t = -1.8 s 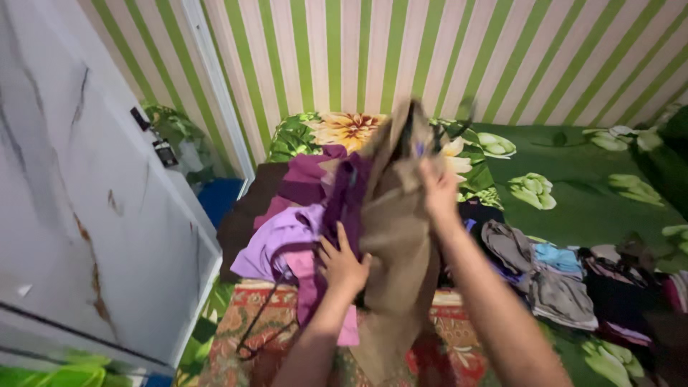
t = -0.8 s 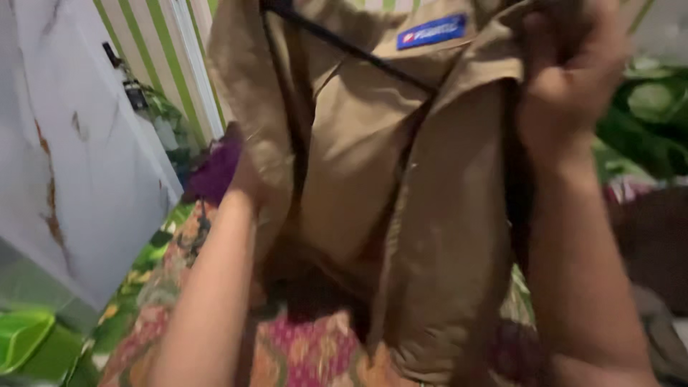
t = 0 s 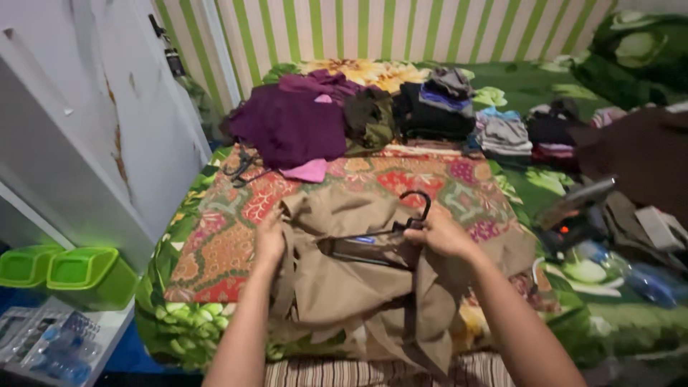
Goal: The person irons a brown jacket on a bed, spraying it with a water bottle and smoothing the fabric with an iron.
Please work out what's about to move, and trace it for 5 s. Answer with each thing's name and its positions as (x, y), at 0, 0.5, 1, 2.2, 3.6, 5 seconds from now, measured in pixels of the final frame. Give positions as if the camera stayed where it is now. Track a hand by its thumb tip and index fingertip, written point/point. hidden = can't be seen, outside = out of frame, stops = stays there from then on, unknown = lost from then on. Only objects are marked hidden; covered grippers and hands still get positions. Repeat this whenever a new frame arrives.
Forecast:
brown jacket: (360, 274) (361, 268) (358, 278) (293, 290) (282, 244) (269, 277)
black plastic hanger: (382, 239) (404, 136) (344, 144) stops
left hand: (277, 221)/(280, 206) (290, 241)/(285, 236) (279, 232)/(275, 228) (343, 224)/(317, 211) (377, 217)/(363, 192) (376, 250)/(354, 213)
right hand: (410, 230)/(415, 223) (430, 128)/(422, 137) (434, 237)/(434, 231) (435, 241)/(447, 229) (447, 227)/(462, 210) (607, 271)/(625, 262)

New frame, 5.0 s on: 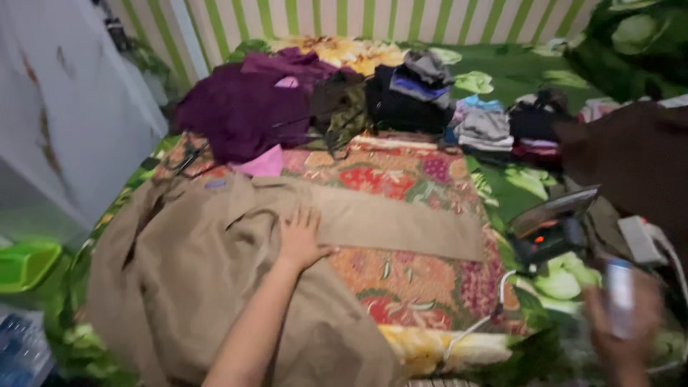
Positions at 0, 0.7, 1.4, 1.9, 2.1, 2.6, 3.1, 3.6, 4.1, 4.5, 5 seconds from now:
brown jacket: (220, 279) (251, 288) (280, 286) (276, 273) (274, 283) (260, 285) (242, 289) (217, 271) stops
clear blue spray bottle: (620, 312) (361, 360) (374, 359) (350, 360) (398, 371) (382, 380) (455, 344) (629, 321) (601, 299) stops
corded electric iron: (552, 228) (552, 228) (552, 228) (552, 228) (552, 228) (552, 228) (552, 228) (552, 228) (552, 228) (487, 171) (342, 227)
left hand: (338, 254)/(316, 212) (105, 277)/(76, 274) (224, 296)/(226, 285) (166, 260)/(174, 261) (117, 237)/(120, 239) (133, 278)/(130, 267) (208, 246)/(204, 233) (340, 253)/(331, 228) (336, 251)/(325, 225) (312, 238)/(298, 220) (303, 240)/(283, 215)
right hand: (585, 292)/(607, 283) (332, 326)/(334, 327) (338, 322)/(341, 322) (320, 331)/(320, 327) (354, 352)/(353, 344) (344, 358)/(342, 343) (426, 297)/(430, 288) (570, 304)/(554, 283) (556, 268)/(565, 252) (479, 189)/(485, 177) (313, 204)/(330, 197)

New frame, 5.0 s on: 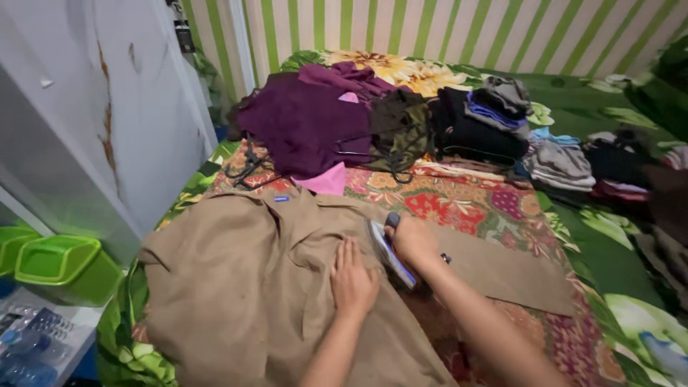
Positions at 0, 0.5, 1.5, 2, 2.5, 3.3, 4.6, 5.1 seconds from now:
corded electric iron: (400, 253) (403, 261) (573, 281) (687, 247) outside (411, 244) (409, 272) (398, 253)
left hand: (372, 268)/(351, 238) (368, 267)/(351, 238) (367, 263)/(351, 236) outside/(636, 352) (657, 319)/(654, 294) (361, 260)/(348, 232) (356, 258)/(346, 231) (355, 257)/(344, 229)
right hand: (384, 229)/(401, 223) (388, 237)/(406, 235) (578, 283)/(598, 267) unknown

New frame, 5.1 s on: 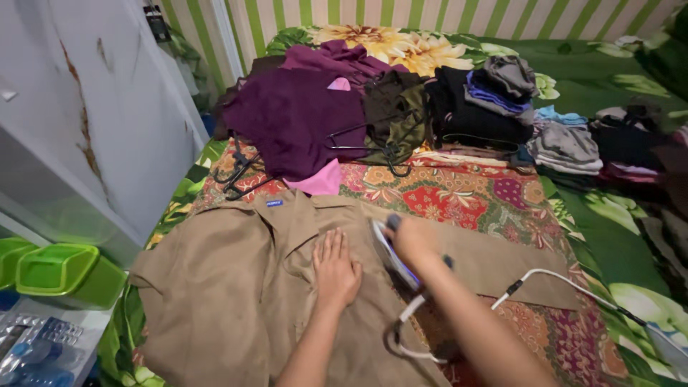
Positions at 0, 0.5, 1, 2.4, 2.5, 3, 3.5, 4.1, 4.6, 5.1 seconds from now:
corded electric iron: (400, 253) (382, 222) (410, 269) (455, 286) (451, 276) (481, 276) (478, 236) (517, 249) (558, 283) (552, 280)
right hand: (383, 230)/(400, 231) (366, 203)/(384, 196) (392, 248)/(413, 247) (445, 263)/(467, 269) (440, 254)/(460, 257) (469, 255)/(484, 257) (466, 213)/(486, 208) (507, 228)/(531, 231) (551, 261)/(576, 270) (543, 271)/(559, 264)

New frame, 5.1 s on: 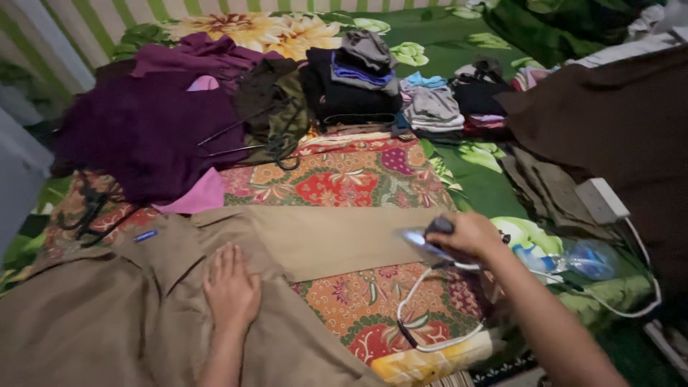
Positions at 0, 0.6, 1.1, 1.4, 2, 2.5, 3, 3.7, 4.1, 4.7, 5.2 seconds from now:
corded electric iron: (439, 243) (303, 218) (301, 248) (271, 231) (271, 232) (420, 243) (432, 232) (330, 253) (295, 247) (272, 235) (271, 229)
right hand: (429, 237)/(443, 226) (287, 207)/(305, 194) (287, 233)/(313, 221) (257, 213)/(273, 204) (258, 214)/(277, 200) (408, 222)/(432, 224) (421, 221)/(443, 212) (318, 253)/(329, 237) (273, 237)/(295, 227) (256, 217)/(275, 201) (255, 214)/(272, 199)

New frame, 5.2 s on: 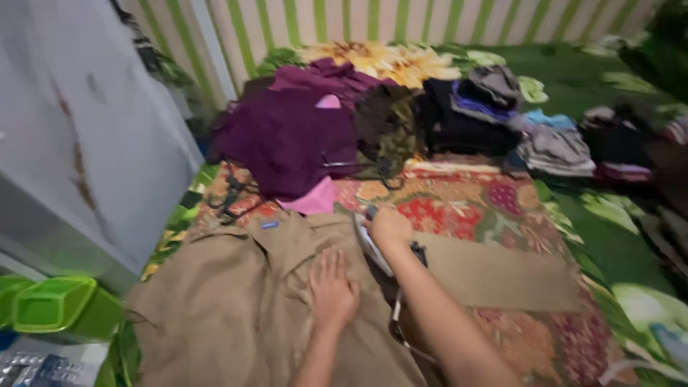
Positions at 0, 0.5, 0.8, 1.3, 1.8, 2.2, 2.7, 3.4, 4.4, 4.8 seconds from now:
brown jacket: (269, 312) (269, 312) (269, 312) (269, 312) (279, 345) (286, 341) (288, 361) outside (409, 302) (402, 330)
corded electric iron: (378, 241) (481, 279) (548, 286) (582, 286) (657, 259) (663, 273) (671, 276) stops
left hand: (353, 283)/(339, 251) (350, 284)/(337, 253) (350, 285)/(336, 253) (348, 294)/(338, 268) (407, 311)/(407, 298) (392, 292)/(394, 285) (407, 292)/(401, 291) (444, 353)/(435, 301) (276, 140)/(244, 121) (296, 334)/(284, 329)
right hand: (360, 224)/(375, 212) (471, 259)/(492, 265) (535, 261)/(563, 267) (572, 261)/(602, 272) (669, 258)/outside (666, 284)/(687, 294) (585, 326)/(587, 316) outside (518, 181)/(535, 148) (493, 379)/(486, 351)

